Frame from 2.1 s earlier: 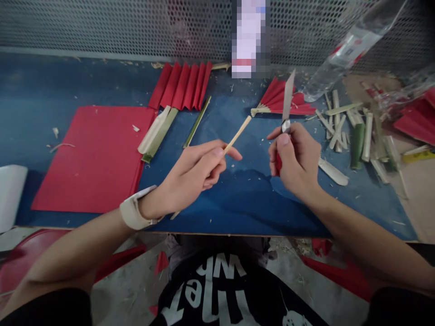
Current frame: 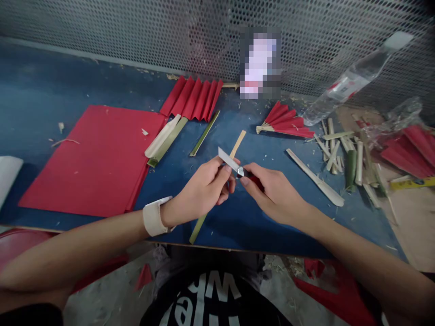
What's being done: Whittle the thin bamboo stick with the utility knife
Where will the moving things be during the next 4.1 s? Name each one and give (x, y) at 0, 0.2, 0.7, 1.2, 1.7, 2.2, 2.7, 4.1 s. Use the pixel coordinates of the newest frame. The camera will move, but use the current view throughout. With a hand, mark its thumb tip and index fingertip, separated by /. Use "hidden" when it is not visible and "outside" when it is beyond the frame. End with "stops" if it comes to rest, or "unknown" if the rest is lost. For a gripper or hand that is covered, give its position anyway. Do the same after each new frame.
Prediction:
thin bamboo stick: (223, 174) (220, 174) (229, 179) (227, 177) (231, 172) (232, 174) (233, 170) (230, 172)
left hand: (235, 164)/(238, 171) (236, 168)/(232, 178) (245, 180)/(235, 193) (231, 178)/(229, 191) (238, 174)/(233, 188) (240, 174)/(231, 189) (240, 170)/(230, 187) (233, 173)/(242, 178)
right hand: (240, 179)/(240, 181) (241, 180)/(237, 177) (244, 184)/(242, 182) (244, 185)/(236, 170) (247, 183)/(239, 166) (247, 183)/(240, 171) (246, 179)/(243, 176) (246, 184)/(240, 176)

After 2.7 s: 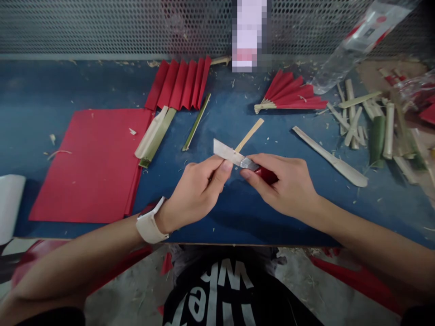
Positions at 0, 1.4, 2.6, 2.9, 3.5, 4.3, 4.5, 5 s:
thin bamboo stick: (226, 163) (222, 165) (221, 160) (224, 165) (226, 158) (230, 157) (224, 154) (228, 158)
left hand: (232, 162)/(225, 182) (225, 166)/(237, 170) (222, 160)/(231, 174) (226, 171)/(233, 172) (228, 163)/(233, 173) (231, 162)/(231, 177) (231, 162)/(231, 172) (232, 167)/(231, 177)

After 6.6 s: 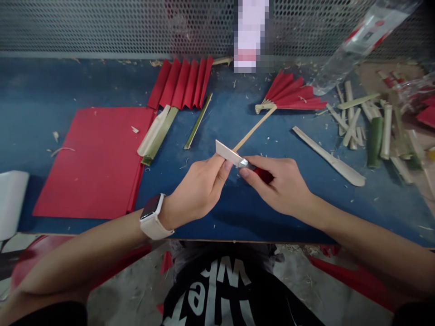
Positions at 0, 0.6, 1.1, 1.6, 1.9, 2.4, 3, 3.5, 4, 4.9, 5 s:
thin bamboo stick: (231, 154) (233, 153) (226, 151) (231, 153) (233, 152) (231, 153) (233, 153) (234, 151) (234, 153) (237, 148) (237, 147)
red-handled utility knife: (243, 163) (245, 160) (243, 164) (244, 162) (247, 160) (244, 162) (245, 164) (248, 159) (245, 162) (251, 156) (252, 156)
left hand: (232, 162)/(231, 175) (233, 159)/(223, 177) (236, 162)/(227, 172) (233, 160)/(223, 178) (236, 159)/(222, 180) (236, 165)/(235, 175) (235, 160)/(226, 182) (237, 156)/(225, 181) (235, 165)/(232, 177) (236, 157)/(219, 180) (236, 157)/(224, 178)
right hand: (240, 170)/(236, 167) (241, 168)/(241, 165) (240, 170)/(235, 164) (242, 169)/(237, 161) (243, 167)/(239, 159) (242, 171)/(235, 161) (242, 171)/(235, 163) (246, 165)/(239, 155) (244, 170)/(238, 159) (246, 163)/(241, 153) (246, 163)/(241, 152)

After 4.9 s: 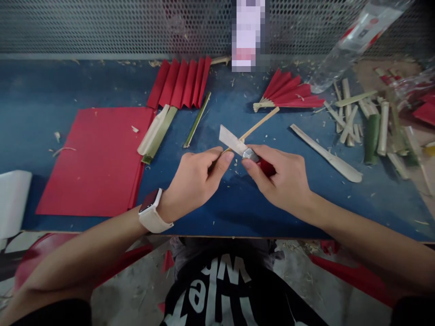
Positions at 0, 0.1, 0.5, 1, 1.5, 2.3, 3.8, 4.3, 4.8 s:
red-handled utility knife: (249, 153) (249, 153) (253, 149) (245, 162) (244, 160) (244, 160) (246, 158) stops
left hand: (234, 154)/(217, 176) (234, 154)/(222, 175) (232, 150)/(230, 167) (231, 159)/(227, 168) (233, 155)/(229, 168) (230, 150)/(228, 167) (229, 148)/(230, 173) (231, 153)/(233, 169) (230, 150)/(228, 172)
right hand: (244, 160)/(239, 151) (244, 160)/(239, 149) (248, 156)/(243, 146) (240, 169)/(235, 160) (243, 168)/(236, 158) (242, 169)/(236, 157) (246, 164)/(238, 153) (244, 161)/(240, 154) (242, 162)/(239, 154)

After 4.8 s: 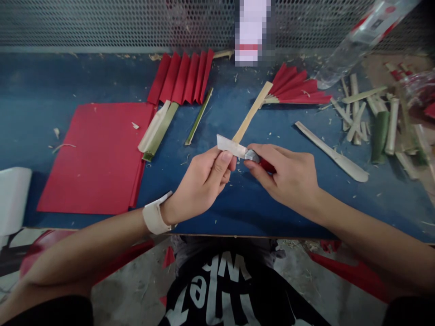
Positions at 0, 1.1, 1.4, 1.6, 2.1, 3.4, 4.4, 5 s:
red-handled utility knife: (249, 155) (248, 158) (248, 159) (248, 159) (275, 132) (251, 159) (257, 147) (249, 156)
left hand: (234, 148)/(231, 170) (235, 156)/(228, 179) (236, 154)/(229, 174) (236, 152)/(229, 174) (238, 145)/(223, 177) (236, 152)/(232, 165) (236, 153)/(239, 157) (237, 155)/(234, 165)
right hand: (246, 160)/(243, 152) (246, 164)/(241, 157) (244, 166)/(245, 165) (243, 166)/(247, 168) (262, 143)/(265, 152) (246, 166)/(250, 167) (252, 153)/(261, 161) (246, 163)/(249, 164)

